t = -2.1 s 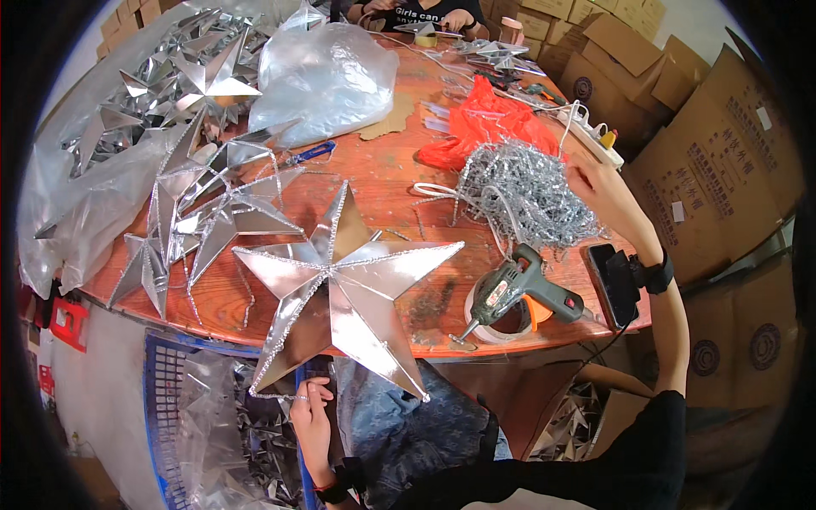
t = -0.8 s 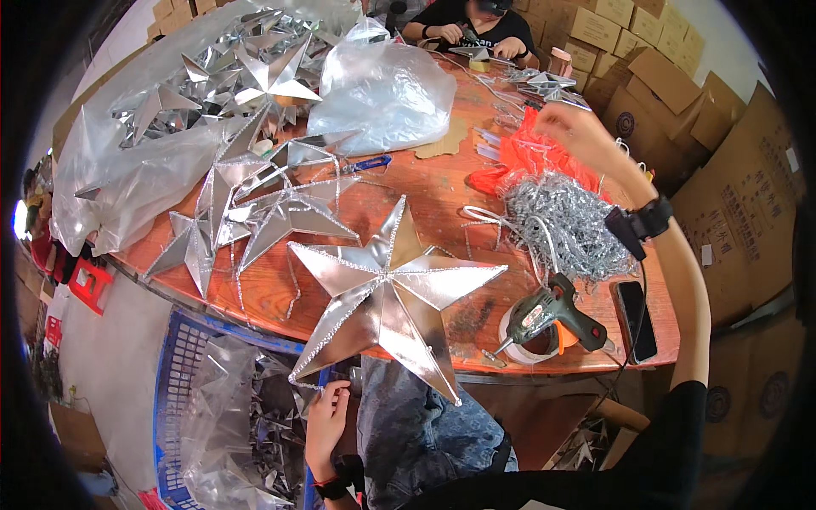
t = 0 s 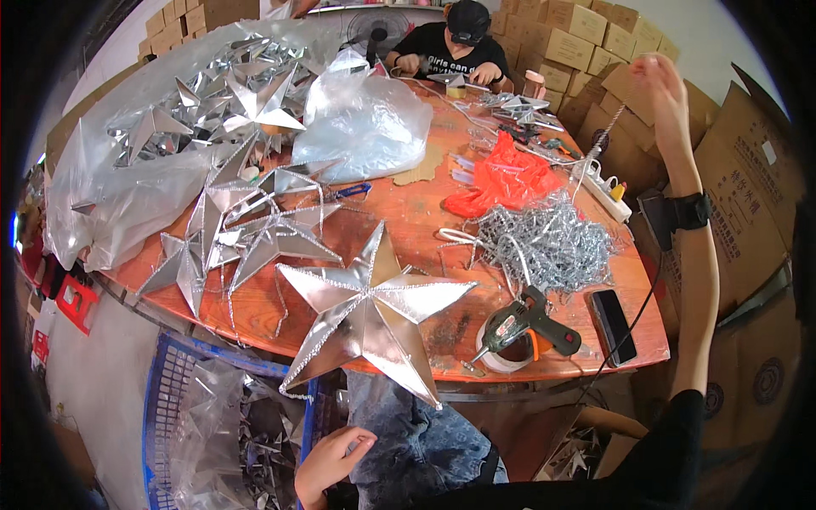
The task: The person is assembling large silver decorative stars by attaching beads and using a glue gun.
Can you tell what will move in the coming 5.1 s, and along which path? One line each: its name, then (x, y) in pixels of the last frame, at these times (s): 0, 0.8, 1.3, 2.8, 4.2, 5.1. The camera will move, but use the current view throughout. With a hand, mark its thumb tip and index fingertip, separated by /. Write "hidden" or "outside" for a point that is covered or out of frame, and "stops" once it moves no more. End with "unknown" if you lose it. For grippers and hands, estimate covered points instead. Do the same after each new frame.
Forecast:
silver bead strand: (603, 136) (656, 150) (676, 414) (430, 463) (439, 450) (460, 456)
left hand: (370, 444)/(370, 439) (384, 449)/(383, 444) (427, 498)/(441, 483) (426, 466)/(430, 456) (438, 458)/(430, 447) (458, 469)/(446, 460)
right hand: (637, 60)/(625, 63) (662, 77)/(649, 75) (724, 356)/(713, 347) (441, 459)/(428, 458) (440, 453)/(440, 442) (465, 453)/(467, 441)

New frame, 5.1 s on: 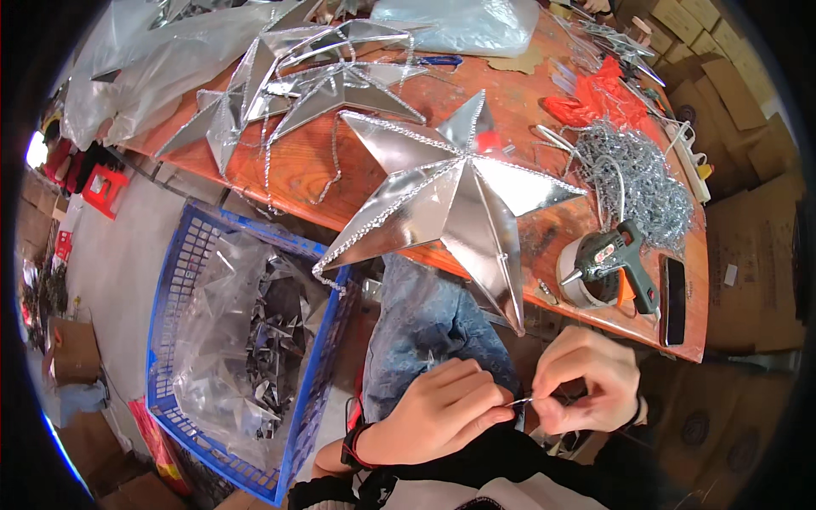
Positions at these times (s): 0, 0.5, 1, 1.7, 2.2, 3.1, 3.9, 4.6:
silver bead strand: (520, 402) (549, 299) (511, 276) (510, 274) (508, 274) (511, 275) (512, 270) (509, 268)
left hand: (507, 415)/(499, 401) (516, 413)/(514, 406) (537, 415)/(530, 407) (543, 414)/(533, 404) (546, 413)/(533, 404) (550, 413)/(540, 403) (545, 416)/(538, 405) (528, 406)/(527, 400)
right hand: (531, 402)/(543, 387) (589, 243)/(582, 222) (511, 173)/(500, 160) (493, 169)/(492, 154) (501, 174)/(497, 158) (513, 188)/(497, 166) (512, 194)/(493, 165) (514, 198)/(496, 171)

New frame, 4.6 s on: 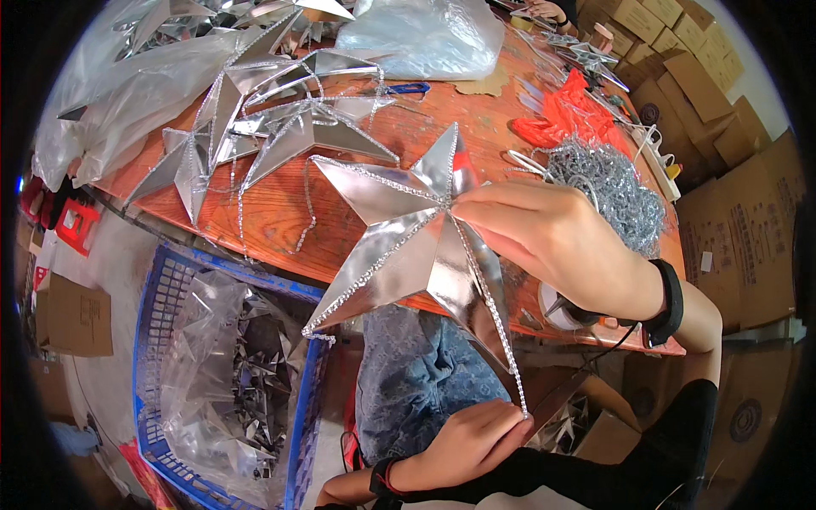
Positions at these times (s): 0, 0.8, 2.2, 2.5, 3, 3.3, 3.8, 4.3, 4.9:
silver bead strand: (495, 312) (493, 310) (479, 293) (479, 293) (479, 293) (486, 298) (480, 293) stops
left hand: (523, 428)/(522, 423) (509, 420)/(512, 420) (501, 458)/(521, 426) (415, 410)/(416, 409) (293, 381)/(299, 375) (490, 424)/(503, 399) (517, 404)/(517, 389) (494, 389)/(491, 385) (473, 396)/(458, 394)
right hand: (494, 242)/(475, 216) (488, 239)/(487, 226) (550, 474)/(545, 459) (559, 458)/(576, 429) (558, 405)/(558, 398) (581, 399)/(555, 392) (542, 405)/(514, 393) (517, 390)/(501, 386) (507, 399)/(491, 406)

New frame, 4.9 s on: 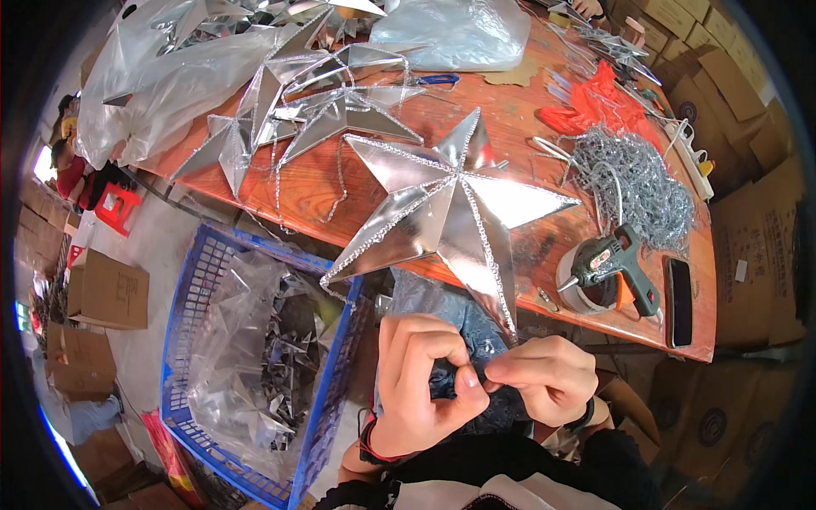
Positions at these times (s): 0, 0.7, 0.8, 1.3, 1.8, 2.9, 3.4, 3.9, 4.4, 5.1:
left hand: (475, 361)/(459, 355) (480, 375)/(482, 362) (488, 380)/(492, 365) (481, 364)/(481, 354) (460, 362)/(455, 354) (482, 367)/(487, 356) (476, 364)/(476, 356) (443, 373)/(436, 373) (273, 297)/(281, 245) (408, 279)/(376, 219)
right hand: (508, 368)/(490, 371) (513, 373)/(497, 360) (502, 377)/(501, 351) (493, 370)/(518, 338) (520, 363)/(538, 336) (500, 370)/(524, 333) (486, 364)/(513, 335) (532, 357)/(529, 342) (540, 361)/(529, 359) (544, 357)/(533, 353)

